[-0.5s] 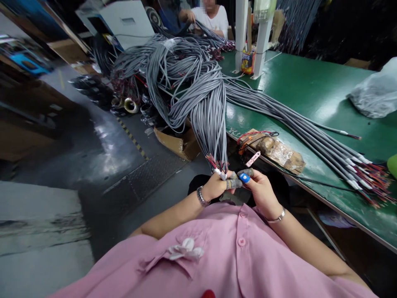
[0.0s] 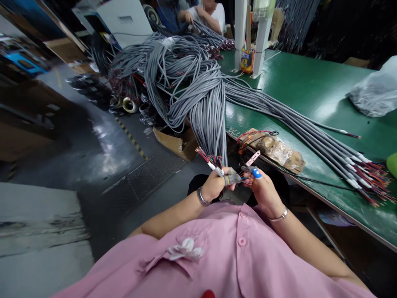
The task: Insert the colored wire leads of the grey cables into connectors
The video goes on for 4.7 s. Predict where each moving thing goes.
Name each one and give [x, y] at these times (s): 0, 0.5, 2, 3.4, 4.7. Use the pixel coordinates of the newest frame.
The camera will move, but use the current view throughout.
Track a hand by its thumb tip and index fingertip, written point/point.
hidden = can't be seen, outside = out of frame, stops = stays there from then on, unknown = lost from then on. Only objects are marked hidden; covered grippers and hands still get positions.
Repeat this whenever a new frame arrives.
grey cable ends with colored wire leads: [219, 171] [223, 164] [223, 167] [223, 167] [223, 172]
left hand: [239, 177]/[235, 185] [244, 176]/[239, 182] [244, 171]/[243, 178] stops
right hand: [254, 170]/[247, 172] [259, 156]/[253, 164] [258, 154]/[252, 157] stops

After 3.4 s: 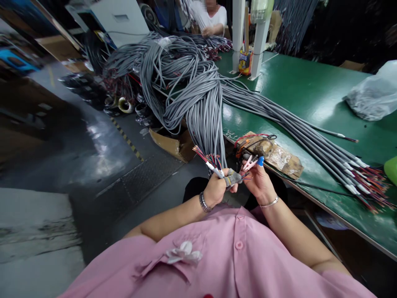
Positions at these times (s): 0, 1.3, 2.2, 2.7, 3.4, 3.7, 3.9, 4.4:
grey cable ends with colored wire leads: [219, 173] [220, 177] [228, 187] [218, 183] [216, 182] [214, 179] [213, 178] [216, 181]
left hand: [239, 175]/[238, 183] [240, 177]/[238, 182] [239, 194]/[237, 195] [240, 185]/[236, 190] [238, 185]/[234, 191] [234, 179]/[234, 186] [232, 178]/[231, 184] [236, 180]/[233, 184]
right hand: [258, 158]/[250, 162] [257, 158]/[250, 160] [239, 184]/[242, 188] [255, 189]/[253, 180] [239, 181]/[238, 182] [241, 183]/[242, 185] [240, 183]/[242, 185] [239, 179]/[241, 181]

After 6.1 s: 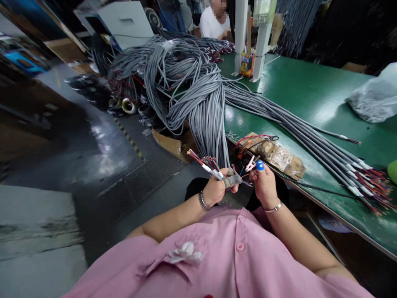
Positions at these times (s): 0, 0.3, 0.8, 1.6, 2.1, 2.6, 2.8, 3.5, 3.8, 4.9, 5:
grey cable ends with colored wire leads: [218, 175] [220, 174] [218, 178] [220, 177] [218, 179] [220, 179] [220, 179] [218, 185] [222, 189] [225, 175] [225, 175]
right hand: [259, 163]/[253, 169] [261, 159]/[252, 164] [266, 159]/[251, 163] [261, 159]/[250, 162] [264, 160]/[253, 164] [262, 159]/[249, 162] [260, 158]/[251, 162] [257, 172]/[247, 176] [244, 180]/[245, 179] [260, 159]/[252, 164] [259, 158]/[252, 164]

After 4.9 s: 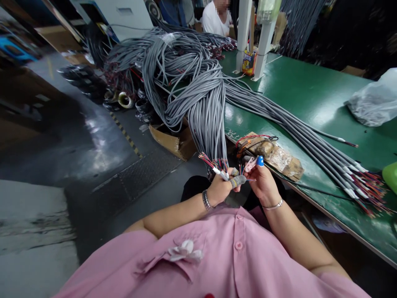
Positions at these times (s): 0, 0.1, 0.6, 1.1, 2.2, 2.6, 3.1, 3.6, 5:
grey cable ends with colored wire leads: [223, 175] [224, 174] [221, 177] [221, 183] [224, 177] [224, 178] [224, 179] [220, 182] [217, 177]
right hand: [259, 159]/[251, 164] [259, 159]/[251, 164] [251, 167]/[245, 172] [243, 177]/[244, 177] [259, 159]/[250, 165] [259, 160]/[251, 166] [245, 174]/[245, 176] [243, 175]/[246, 179] [262, 162]/[249, 167]

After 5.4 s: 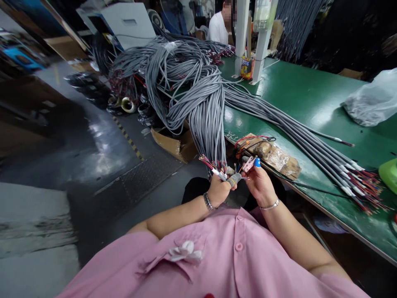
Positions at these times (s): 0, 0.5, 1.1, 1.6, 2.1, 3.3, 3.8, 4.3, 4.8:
grey cable ends with colored wire leads: [221, 175] [218, 183] [221, 181] [221, 184] [220, 184] [220, 173] [221, 176] stops
left hand: [241, 174]/[235, 181] [239, 181]/[233, 186] [240, 182]/[236, 189] [242, 186]/[239, 190] [240, 184]/[235, 190] [243, 177]/[240, 183] stops
right hand: [256, 160]/[248, 163] [247, 176]/[243, 179] [245, 181]/[244, 176] [240, 178]/[240, 180] [239, 179]/[240, 180] [258, 160]/[248, 164] [263, 158]/[247, 164] [257, 160]/[250, 166] [257, 159]/[247, 163]

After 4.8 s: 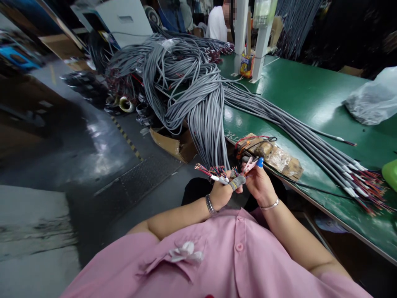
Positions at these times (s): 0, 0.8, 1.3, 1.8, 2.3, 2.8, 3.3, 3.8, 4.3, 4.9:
grey cable ends with colored wire leads: [222, 180] [218, 180] [221, 178] [216, 180] [218, 179] [219, 180] [213, 180] [228, 200] [208, 209] [211, 209]
left hand: [244, 178]/[240, 184] [240, 178]/[238, 184] [242, 176]/[239, 183] [238, 177]/[236, 184] [241, 175]/[239, 180] [240, 176]/[237, 180] [232, 176]/[236, 181] [239, 198]/[240, 191] [228, 205]/[232, 194] [228, 204]/[232, 190]
right hand: [258, 159]/[248, 163] [259, 161]/[250, 163] [260, 159]/[250, 161] [261, 161]/[250, 164] [261, 162]/[249, 166] [260, 160]/[251, 163] [259, 167]/[252, 171] unknown

